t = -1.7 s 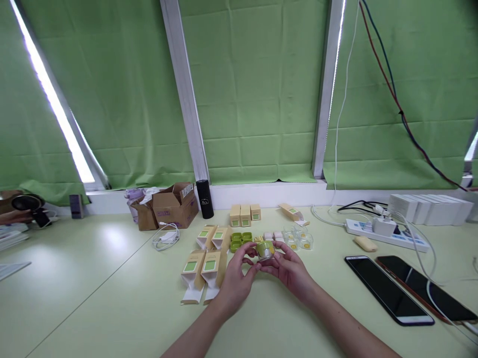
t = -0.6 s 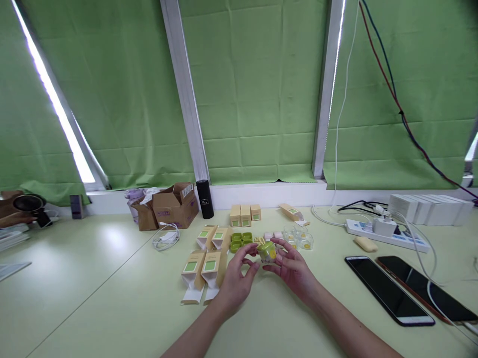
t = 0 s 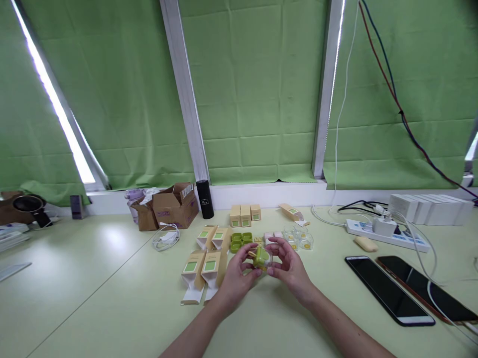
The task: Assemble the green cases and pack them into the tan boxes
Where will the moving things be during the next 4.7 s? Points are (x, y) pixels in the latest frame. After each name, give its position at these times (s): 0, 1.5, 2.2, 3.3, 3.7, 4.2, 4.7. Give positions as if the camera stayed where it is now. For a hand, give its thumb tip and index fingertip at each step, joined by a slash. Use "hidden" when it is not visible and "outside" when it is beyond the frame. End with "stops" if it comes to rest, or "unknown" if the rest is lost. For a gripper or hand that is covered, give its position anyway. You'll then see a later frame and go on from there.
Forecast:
clear case with green lid: (263, 258) (264, 275) stops
tan box with green label: (291, 212) (291, 212) (290, 213) (288, 199) (237, 232) (238, 227) (256, 230)
left hand: (264, 270)/(258, 247) (263, 287)/(268, 268) (262, 276)/(264, 261) (253, 260)/(257, 257) (240, 245)/(250, 242) (236, 235)/(243, 235) (258, 242)/(249, 226)
right hand: (267, 270)/(271, 241) (287, 245)/(284, 239) (309, 226)/(304, 220) (307, 205)/(300, 203) (281, 245)/(272, 241) (280, 263)/(268, 253) (287, 253)/(288, 235)

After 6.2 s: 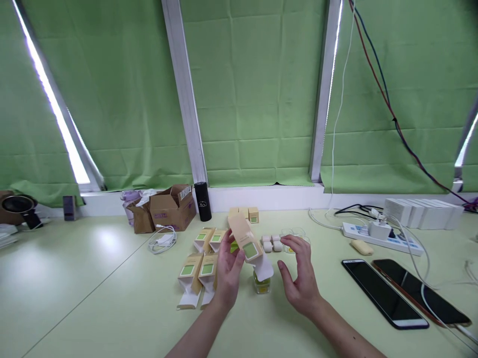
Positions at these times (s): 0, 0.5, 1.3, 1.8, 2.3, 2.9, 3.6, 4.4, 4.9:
tan box with green label: (246, 239) (257, 246) (262, 243) (261, 243) (262, 244) (268, 241) (264, 244) (260, 246) (260, 245)
left hand: (241, 249)/(232, 230) (249, 250)/(242, 238) (260, 267)/(258, 248) (258, 260)/(256, 246) (260, 261)/(258, 249) (275, 291)/(262, 240) (265, 270)/(260, 241) (258, 261)/(255, 247) (259, 259)/(255, 248)
right hand: (283, 261)/(281, 243) (278, 264)/(265, 251) (277, 260)/(269, 247) (272, 267)/(265, 249) (272, 263)/(266, 249) (277, 256)/(273, 243) (274, 259)/(269, 246) (272, 268)/(264, 250) (270, 270)/(264, 252)

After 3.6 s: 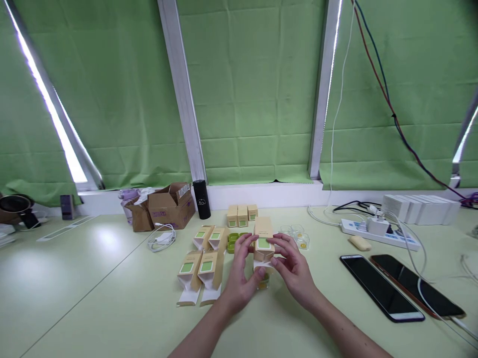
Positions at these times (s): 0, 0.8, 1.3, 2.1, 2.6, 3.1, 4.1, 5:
clear case with green lid: (262, 280) (262, 280) (262, 280) (262, 280) (262, 280) (262, 280) (262, 280) (275, 260)
tan box with green label: (263, 241) (259, 243) (259, 242) (261, 240) (261, 240) (260, 239) (245, 236) (256, 262)
left hand: (264, 267)/(259, 238) (257, 258)/(253, 244) (258, 256)/(254, 245) (261, 260)/(255, 244) (260, 259)/(255, 245) (258, 259)/(255, 246) (253, 251)/(241, 237) (252, 269)/(250, 246)
right hand: (272, 256)/(267, 243) (271, 265)/(263, 247) (269, 266)/(263, 249) (271, 259)/(265, 247) (272, 259)/(265, 247) (272, 259)/(264, 248) (266, 281)/(257, 254) (282, 268)/(276, 253)

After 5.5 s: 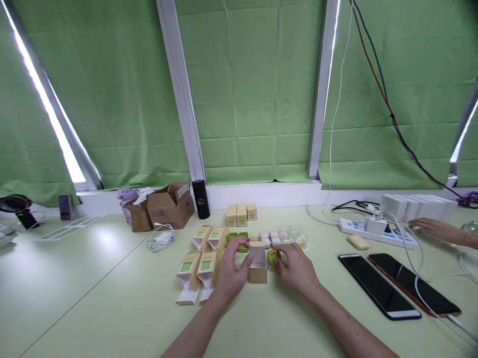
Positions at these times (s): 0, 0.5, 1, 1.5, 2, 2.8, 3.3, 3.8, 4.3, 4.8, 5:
clear case with green lid: (273, 260) (273, 260) (275, 259) (279, 240) (265, 248) (266, 252) (265, 261) (264, 264) (263, 268) stops
tan box with green label: (258, 266) (257, 266) (258, 268) (261, 268) (263, 273) (263, 274) stops
left hand: (251, 254)/(250, 251) (252, 253)/(253, 246) (248, 257)/(252, 243) (248, 261)/(254, 245) (251, 262)/(256, 246) (248, 267)/(257, 247) (249, 267)/(257, 247) stops
right hand: (280, 260)/(274, 255) (280, 260)/(274, 253) (279, 265)/(273, 252) (282, 245)/(281, 233) (273, 254)/(267, 238) (273, 259)/(267, 244) (273, 272)/(269, 261) (271, 258)/(266, 261) (271, 262)/(265, 266) (271, 264)/(262, 270) (272, 264)/(262, 271)

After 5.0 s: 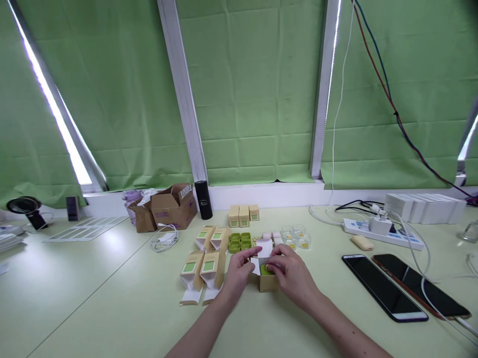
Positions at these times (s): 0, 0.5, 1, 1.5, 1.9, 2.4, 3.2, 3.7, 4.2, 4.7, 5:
left hand: (254, 268)/(262, 249) (253, 267)/(261, 249) (251, 264)/(260, 250) (256, 263)/(261, 249) (261, 261)/(261, 252) stops
right hand: (274, 265)/(265, 271) (282, 256)/(272, 254) (284, 256)/(277, 247) (285, 259)/(277, 248) (284, 259)/(277, 245) (282, 261)/(277, 244) (275, 261)/(273, 246) (272, 262)/(272, 246) stops

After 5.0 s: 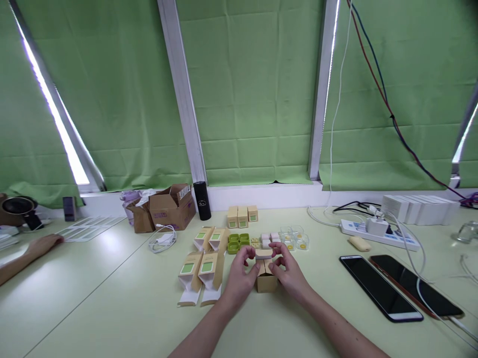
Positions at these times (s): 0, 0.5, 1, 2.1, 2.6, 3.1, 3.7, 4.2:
left hand: (259, 265)/(257, 257) (261, 263)/(258, 261) (257, 265)/(258, 263) (256, 275)/(258, 277) (257, 276)/(257, 280) (259, 275)/(256, 285) (252, 257)/(257, 260) (250, 255)/(254, 259)
right hand: (269, 264)/(270, 249) (273, 265)/(269, 254) (274, 268)/(273, 272) (276, 275)/(275, 276) (275, 275)/(277, 278) (275, 278)/(279, 281) (280, 282)/(271, 260) (279, 268)/(274, 252)

